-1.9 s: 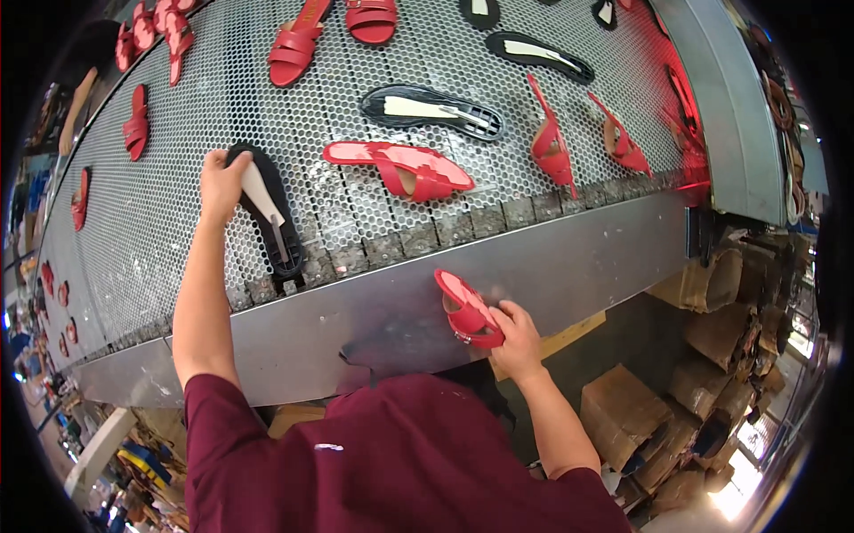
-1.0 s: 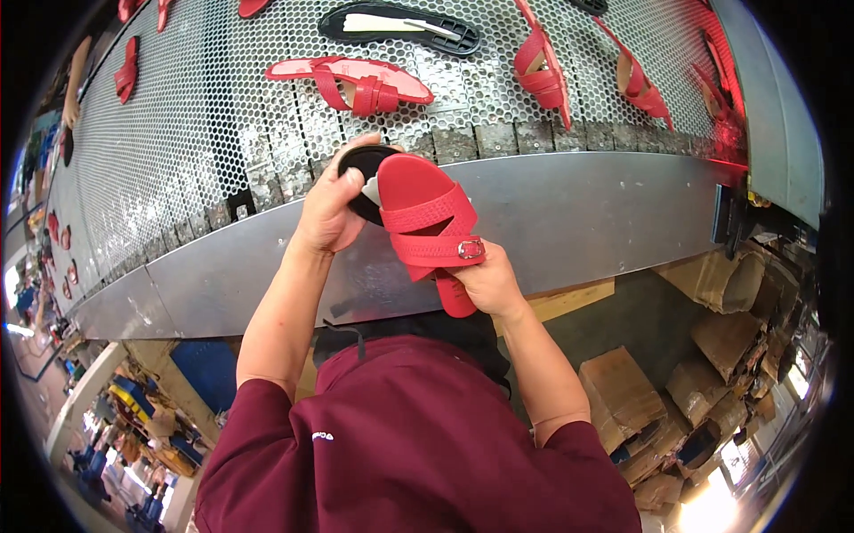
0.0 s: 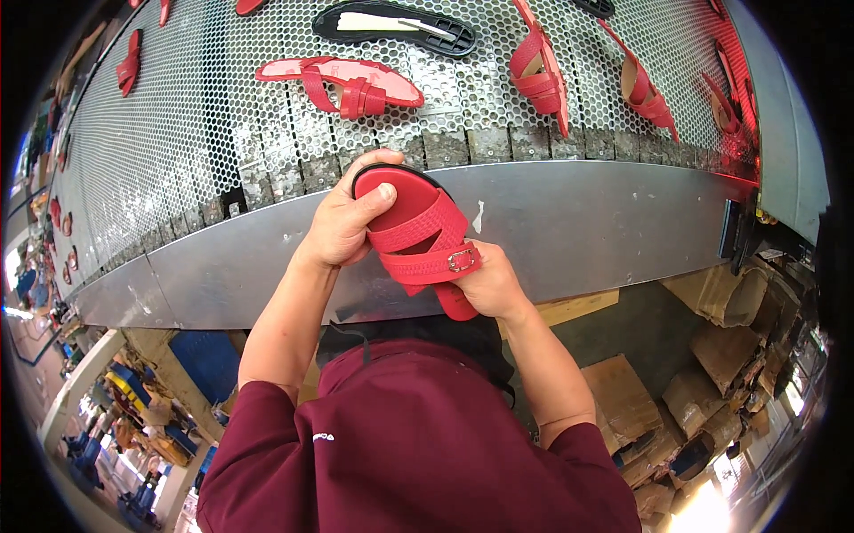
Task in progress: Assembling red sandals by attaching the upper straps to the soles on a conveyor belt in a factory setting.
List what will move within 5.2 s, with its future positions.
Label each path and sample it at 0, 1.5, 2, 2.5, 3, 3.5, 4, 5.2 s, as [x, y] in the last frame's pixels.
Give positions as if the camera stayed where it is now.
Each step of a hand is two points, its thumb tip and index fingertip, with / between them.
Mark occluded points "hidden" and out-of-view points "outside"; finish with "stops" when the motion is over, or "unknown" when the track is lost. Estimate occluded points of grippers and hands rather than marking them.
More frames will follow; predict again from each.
red sandal upper with buckle: [416, 233] [444, 255] [464, 231] [485, 229] [536, 242] [554, 244] [552, 270] [599, 238]
black sole with white strip: [407, 169] [454, 218] [487, 209] [540, 225] [561, 247] [573, 250] [580, 228] [603, 186]
left hand: [390, 187]/[396, 155] [422, 207]/[416, 208] [410, 210]/[400, 187] [507, 262]/[532, 219] [523, 266]/[549, 220] [535, 267]/[558, 222] [578, 257]/[578, 215] [565, 231]/[560, 219]
right hand: [435, 266]/[431, 256] [466, 275]/[468, 266] [519, 248]/[521, 247] [535, 253]/[555, 209] [544, 274]/[549, 218] [557, 273]/[562, 219] [598, 253]/[587, 224] [612, 237]/[599, 226]

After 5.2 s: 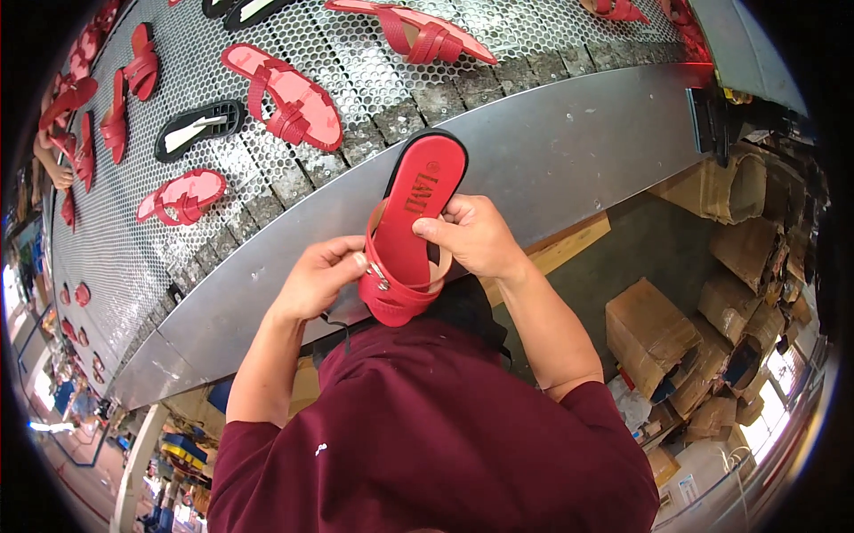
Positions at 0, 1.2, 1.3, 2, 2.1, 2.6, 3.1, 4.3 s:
red sandal upper with buckle: [411, 229] outside outside outside outside outside outside hidden
red sandal upper with buckle: [181, 197] [181, 197] [181, 197] [316, 188] [356, 201] [455, 214] [489, 187] [433, 195]
black sole with white strip: [200, 129] [200, 129] [200, 129] [200, 129] [200, 129] [211, 138] [234, 206] [403, 124]
left hand: [361, 243]/[371, 225] [263, 214]/[226, 184] [250, 213]/[215, 183] [186, 171]/[199, 151] [191, 138]/[192, 137] [164, 142]/[153, 156] [159, 209]/[166, 194] [410, 144]/[397, 113]
right hand: [418, 225]/[405, 218] [473, 16]/[457, 0] outside [325, 250]/[307, 221] [367, 235]/[352, 216] [481, 239]/[481, 232] [511, 212]/[505, 205] [470, 208]/[466, 209]

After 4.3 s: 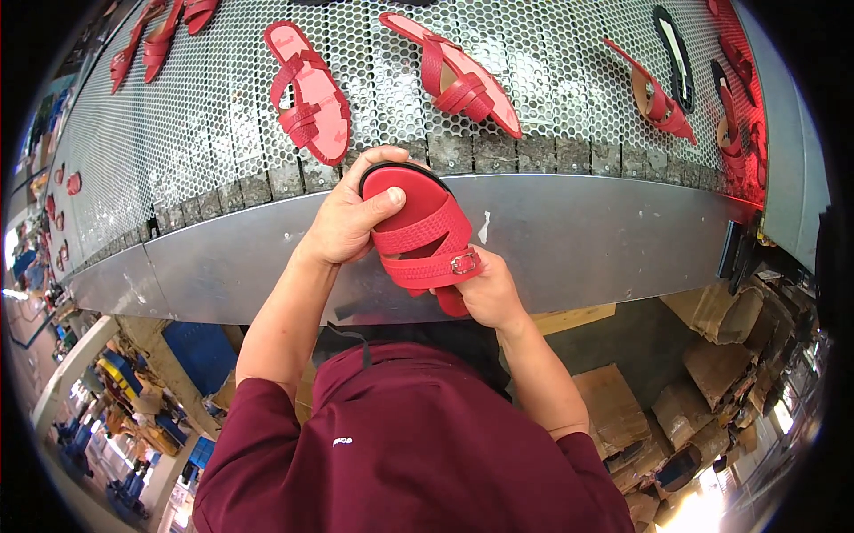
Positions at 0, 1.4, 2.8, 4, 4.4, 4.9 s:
red sandal upper with buckle: [418, 235] [420, 242] [464, 249] [509, 272] [508, 278] [527, 255]
black sole with white strip: [407, 165] [400, 184] [550, 265] [582, 260] [595, 227] [613, 192]
left hand: [401, 193]/[404, 153] [375, 222]/[372, 219] [516, 285]/[545, 245] [566, 285]/[592, 239] [599, 245]/[592, 238] [606, 204]/[596, 190]
right hand: [442, 266]/[438, 265] [456, 263]/[447, 257] [543, 282]/[564, 245] [594, 275]/[594, 243] [624, 249]/[616, 231] [587, 265]/[575, 260]

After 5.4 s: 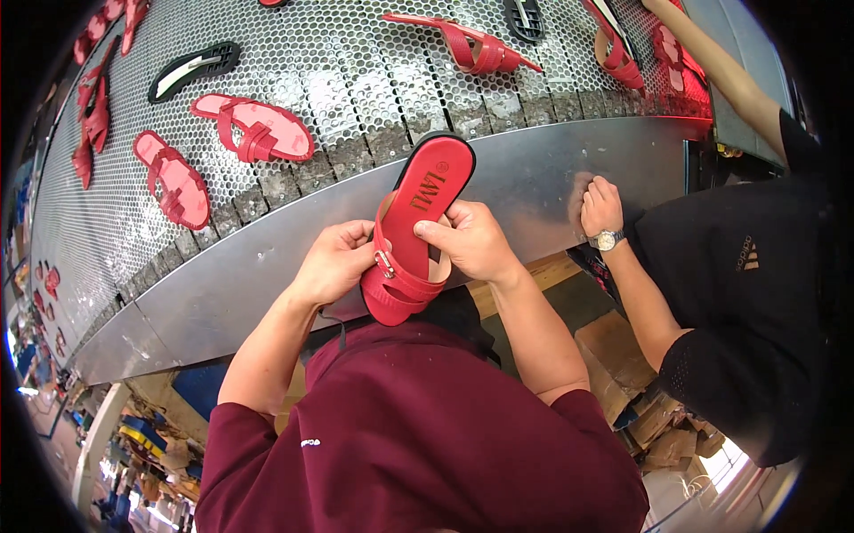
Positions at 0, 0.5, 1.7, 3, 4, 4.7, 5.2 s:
red sandal upper with buckle: [416, 232] [416, 226] outside stops
black sole with white strip: [430, 137] [408, 149] hidden hidden hidden hidden hidden
red sandal upper with buckle: [172, 180] [172, 180] [171, 180] [478, 195] [575, 134] [550, 175] [499, 193]
black sole with white strip: [194, 69] [194, 69] [194, 69] [203, 81] [176, 104] [371, 174] [439, 172]
left hand: [386, 245]/[395, 237] [386, 230]/[391, 234] [206, 195]/[162, 192] [175, 91]/[152, 114] [130, 133]/[138, 134] [280, 133]/[292, 120] [412, 129]/[421, 109]
right hand: [419, 224]/[405, 217] [416, 243]/[402, 233] [416, 226]/[414, 209] [491, 234]/[500, 203] [576, 179]/[572, 157] [563, 206]/[550, 197] [521, 221]/[510, 222]

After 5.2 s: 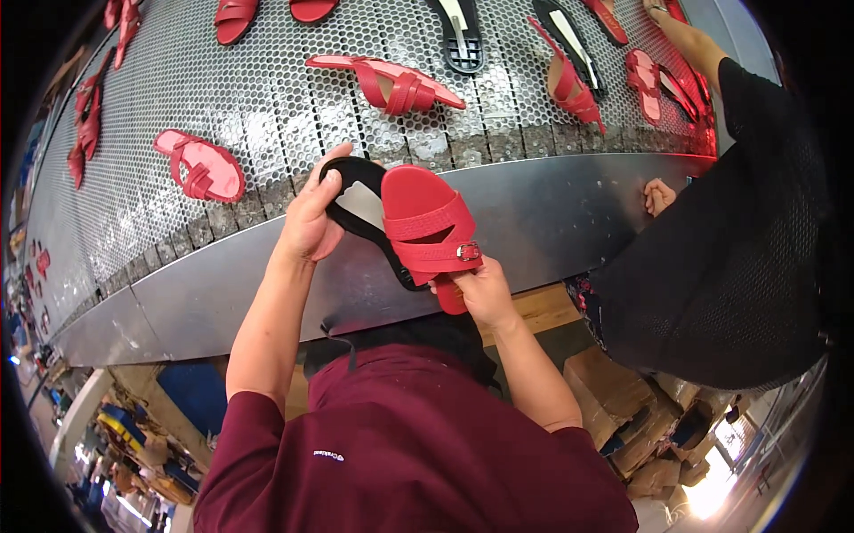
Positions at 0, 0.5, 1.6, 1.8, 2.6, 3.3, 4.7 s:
red sandal upper with buckle: [430, 233] [403, 236] [410, 239] [412, 239] [437, 246] [470, 243] [501, 260]
black sole with white strip: [363, 211] [381, 171] [393, 180] [397, 180] [480, 222] [537, 250] [566, 197]
left hand: [331, 169]/[352, 148] [381, 198]/[377, 159] [403, 198]/[400, 181] [400, 195]/[397, 179] [411, 220]/[403, 200] [501, 265]/[525, 226] [565, 208]/[551, 204]
right hand: [448, 263]/[438, 263] [430, 261]/[418, 262] [443, 257]/[431, 254] [448, 255]/[437, 252] [507, 246]/[510, 245] [522, 272]/[534, 225] [584, 214]/[572, 199]

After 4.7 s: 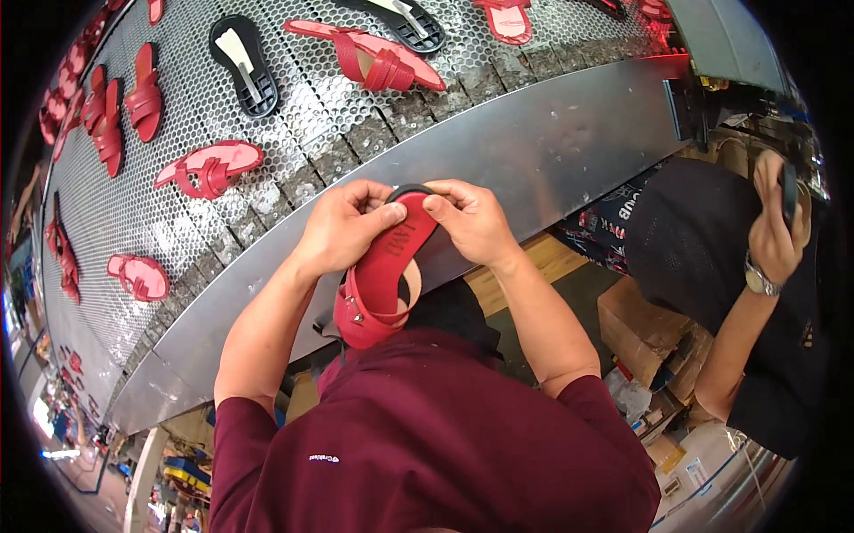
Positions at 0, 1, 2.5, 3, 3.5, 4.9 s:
red sandal upper with buckle: [386, 269] [426, 234] [172, 22] stops
black sole with white strip: [410, 189] [419, 155] hidden hidden hidden hidden
red sandal upper with straps: [209, 168] [209, 168] [206, 166] [181, 281] [214, 356] [248, 360]
black sole with white strip: [244, 65] [244, 65] [244, 65] [284, 120] [383, 181] [388, 187]
left hand: [400, 209]/[394, 205] [402, 245]/[399, 240] [259, 197]/[239, 149] [201, 281]/[185, 273] [261, 361]/[231, 348] [230, 389]/[226, 386]
right hand: [422, 208]/[413, 191] [416, 231]/[401, 222] [274, 121]/[288, 63] [330, 170]/[330, 122] [434, 241]/[426, 192] [442, 243]/[432, 200]

